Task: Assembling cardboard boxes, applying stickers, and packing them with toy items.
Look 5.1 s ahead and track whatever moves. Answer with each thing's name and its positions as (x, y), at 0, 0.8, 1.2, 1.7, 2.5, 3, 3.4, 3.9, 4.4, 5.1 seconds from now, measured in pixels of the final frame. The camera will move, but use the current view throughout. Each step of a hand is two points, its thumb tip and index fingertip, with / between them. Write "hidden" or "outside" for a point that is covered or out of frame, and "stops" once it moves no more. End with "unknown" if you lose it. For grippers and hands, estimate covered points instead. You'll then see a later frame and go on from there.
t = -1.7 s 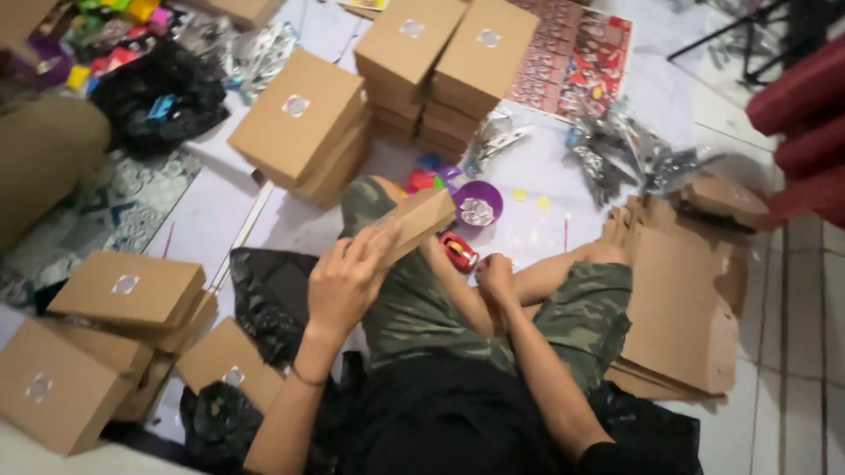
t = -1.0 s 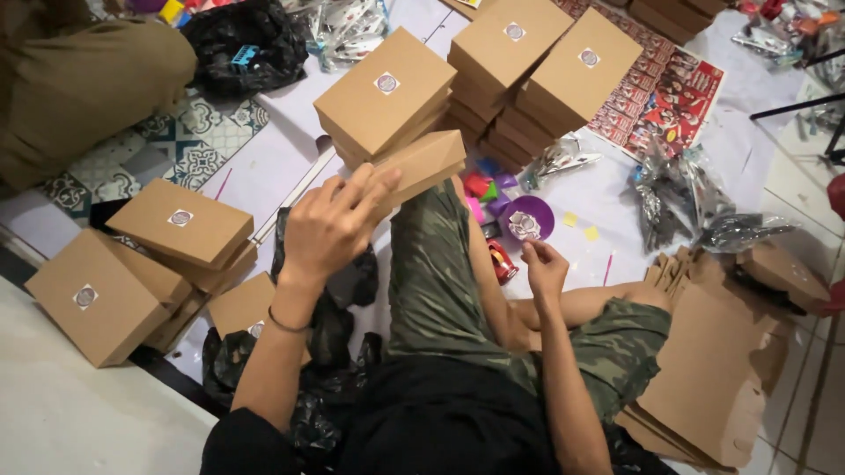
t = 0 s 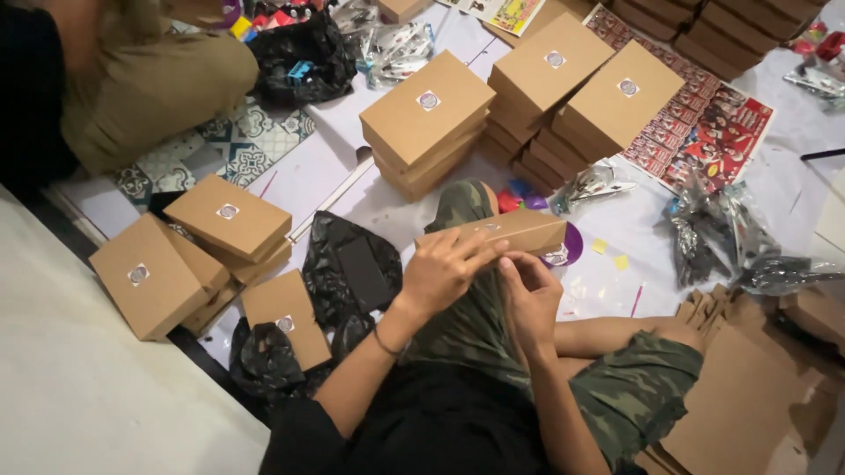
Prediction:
closed cardboard box with round sticker: (495, 237) (496, 238) (497, 237) (504, 238) (505, 235) (504, 237) (504, 236) (508, 235) (515, 237) (565, 252)
left hand: (479, 257)/(504, 242) (482, 264)/(506, 249) (491, 263)/(514, 249) (489, 262)/(513, 249) (485, 261)/(511, 245) (489, 263)/(516, 249) (494, 263)/(517, 251) (500, 264)/(513, 250) (505, 262)/(518, 251) (515, 247)/(501, 204)
right hand: (499, 259)/(503, 253) (501, 262)/(510, 255) (498, 261)/(510, 255) (501, 260)/(512, 254) (505, 262)/(512, 253) (501, 263)/(512, 253) (500, 258)/(510, 254) (497, 258)/(511, 273) (538, 266)/(529, 265) (626, 276)/(618, 261)

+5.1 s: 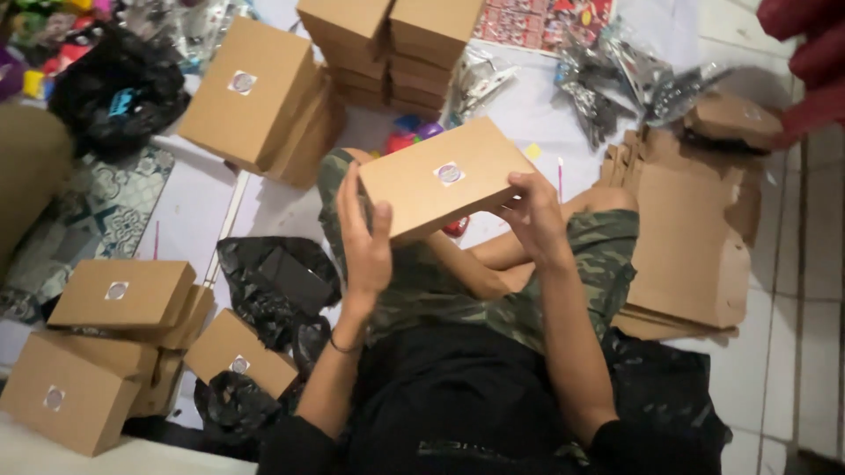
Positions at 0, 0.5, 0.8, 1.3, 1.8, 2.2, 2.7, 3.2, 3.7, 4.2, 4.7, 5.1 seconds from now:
closed cardboard box with round sticker: (446, 179) (453, 168) (420, 148) (389, 128) (407, 115) (508, 107) (498, 68) (489, 77) (491, 61) stops
foldable cardboard box blank: (689, 240) (689, 240) (689, 240) (689, 240) (689, 240) (689, 240) (689, 240) (689, 240) (689, 240) (689, 240) (674, 235) (671, 241)
toy airplane in clear plastic bag: (481, 83) (481, 83) (481, 83) (480, 66) (623, 53) (645, 70) stops
thin pink plastic stick: (560, 181) (560, 181) (560, 181) (560, 181) (560, 181) (561, 174) (552, 153) (547, 146) stops
left hand: (387, 204)/(356, 165) (437, 193)/(376, 160) (397, 179)/(335, 142) (367, 167)/(305, 147) (388, 160)/(332, 133) (487, 122)/(450, 130) (488, 71)/(467, 104) (484, 98)/(464, 114) (500, 100)/(489, 70) (507, 103)/(506, 76) (641, 268)/(632, 254) (635, 274)/(631, 261)
right hand: (514, 172)/(504, 160) (574, 180)/(597, 187) (564, 185)/(581, 181) (465, 85)/(475, 100) (600, 84)/(601, 87) (559, 178)/(577, 177) (552, 156)/(552, 157) (548, 149)/(552, 153) (577, 126)/(582, 122) (643, 210)/(691, 218) (662, 238)/(714, 251) (672, 240)/(726, 242)

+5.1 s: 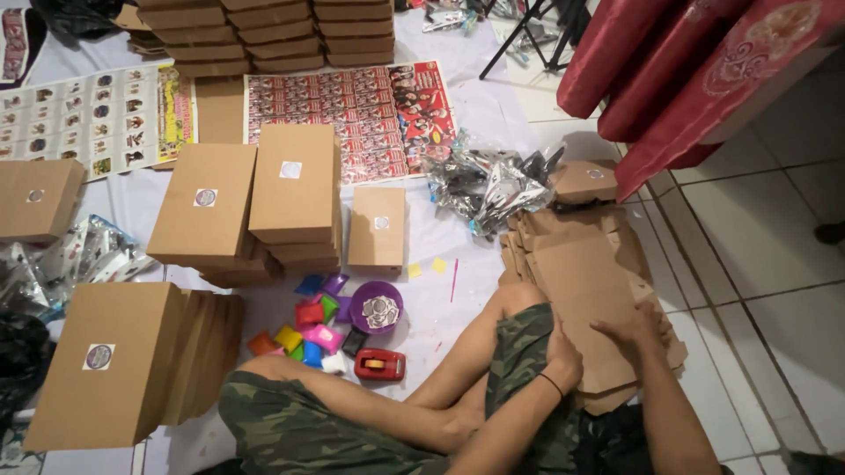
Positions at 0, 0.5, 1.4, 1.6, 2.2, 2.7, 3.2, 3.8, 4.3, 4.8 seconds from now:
foldable cardboard box blank: (594, 310) (592, 308) (631, 308) (642, 303) (539, 359) (442, 404) (448, 416) (450, 437) (414, 377) (405, 364)
left hand: (579, 367)/(570, 352) (577, 361)/(568, 355) (586, 359)/(570, 356) (591, 353)/(572, 353) (449, 382)/(451, 362) (371, 394)/(384, 359) (394, 430)/(405, 422) (403, 470)/(389, 396) (378, 462)/(385, 393) (403, 461)/(401, 409)
right hand: (593, 323)/(637, 305) (615, 319)/(656, 308) (695, 318)/(720, 309) (710, 311)/(747, 300) (629, 380)/(652, 351) (544, 394)/(536, 358) (535, 387)/(524, 399) (559, 360)/(524, 385) (519, 430)/(492, 359) (526, 392)/(468, 365)

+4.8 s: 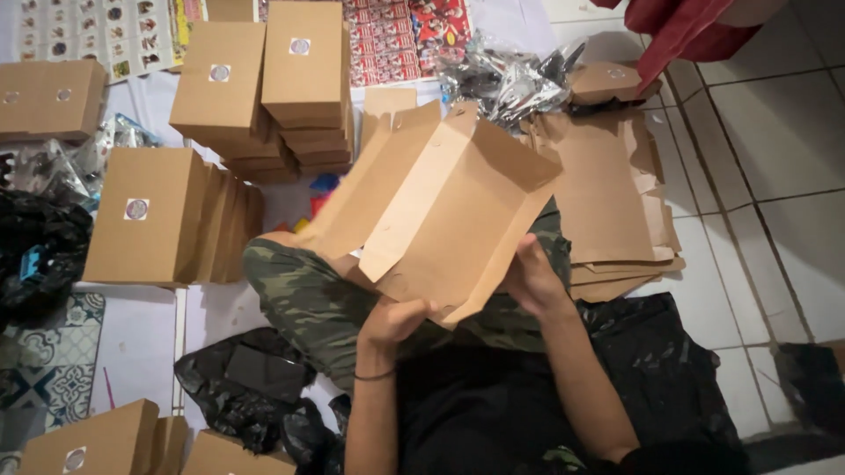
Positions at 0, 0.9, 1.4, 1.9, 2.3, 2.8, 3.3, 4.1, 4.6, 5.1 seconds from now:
foldable cardboard box blank: (429, 211) (447, 224) (433, 225) (418, 232) (419, 242) (401, 234) (419, 201) (458, 193) (468, 226) (478, 261)
left hand: (422, 316)/(422, 276) (426, 288)/(412, 261) (432, 275)/(415, 245) (435, 287)/(393, 256) (419, 299)/(402, 273) (409, 273)/(397, 259) (411, 251)/(409, 233) (404, 250)/(405, 226) (401, 296)/(409, 276) (331, 283)/(388, 278)
right hand: (534, 230)/(484, 221) (545, 241)/(520, 228) (488, 263)/(501, 251) (499, 253)/(511, 227) (500, 253)/(531, 229) (475, 274)/(501, 246) (483, 257)/(468, 253) (534, 247)/(512, 240) (596, 206)/(576, 223) (557, 219)/(562, 240)

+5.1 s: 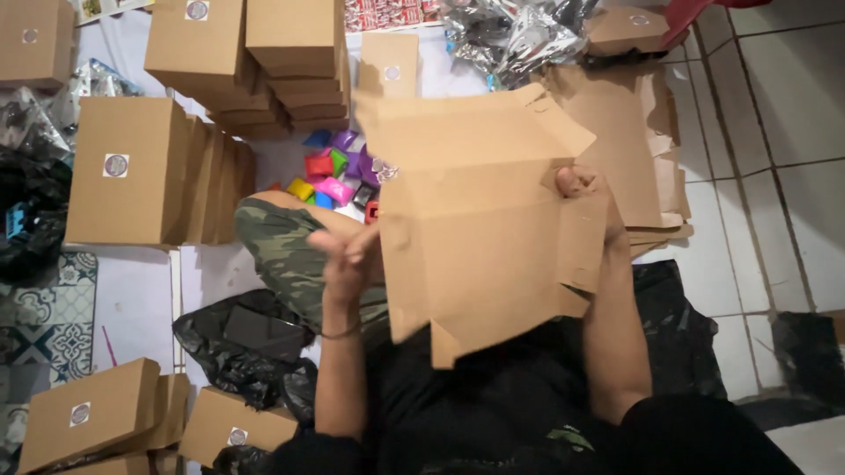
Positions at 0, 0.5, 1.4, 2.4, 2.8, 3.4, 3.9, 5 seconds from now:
foldable cardboard box blank: (482, 218) (475, 201) (481, 251) (473, 247) (490, 223) (469, 223) (467, 243) (473, 262)
left hand: (326, 239)/(387, 234) (417, 214)/(409, 222) (403, 224)/(417, 228) (401, 232)/(397, 225) (406, 223)/(416, 215) (376, 198)/(399, 184) (381, 203)/(399, 228) (386, 203)/(386, 166)
right hand: (568, 174)/(571, 196) (543, 206)/(552, 223) (533, 228)/(536, 237) (537, 231)/(537, 175) (570, 189)/(544, 171) (562, 173)/(536, 160) (546, 183)/(537, 196) (608, 151)/(559, 163)

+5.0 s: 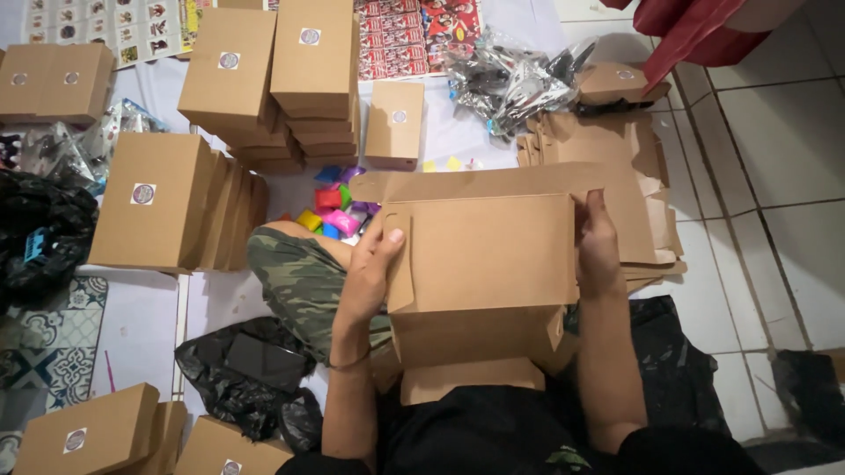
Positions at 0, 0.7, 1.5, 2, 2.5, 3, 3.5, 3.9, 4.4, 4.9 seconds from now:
foldable cardboard box blank: (478, 290) (477, 310) (470, 314) (461, 302) (455, 304) (442, 308) (447, 316) (452, 315) (449, 317) (450, 307)
left hand: (399, 233)/(399, 199) (385, 234)/(376, 204) (365, 227)/(375, 237) (379, 223)/(393, 194) (397, 262)/(396, 205) (363, 248)/(374, 237) (383, 255)/(378, 214) (389, 250)/(398, 231) (382, 241)/(388, 227) (416, 256)/(391, 217)
right hand: (603, 190)/(558, 200) (562, 210)/(573, 238) (556, 209)/(581, 245) (526, 194)/(519, 174) (507, 198)/(507, 182) (497, 231)/(495, 206) (498, 232)/(494, 223) (502, 233)/(500, 220) (492, 230)/(496, 204) (518, 221)/(518, 208)

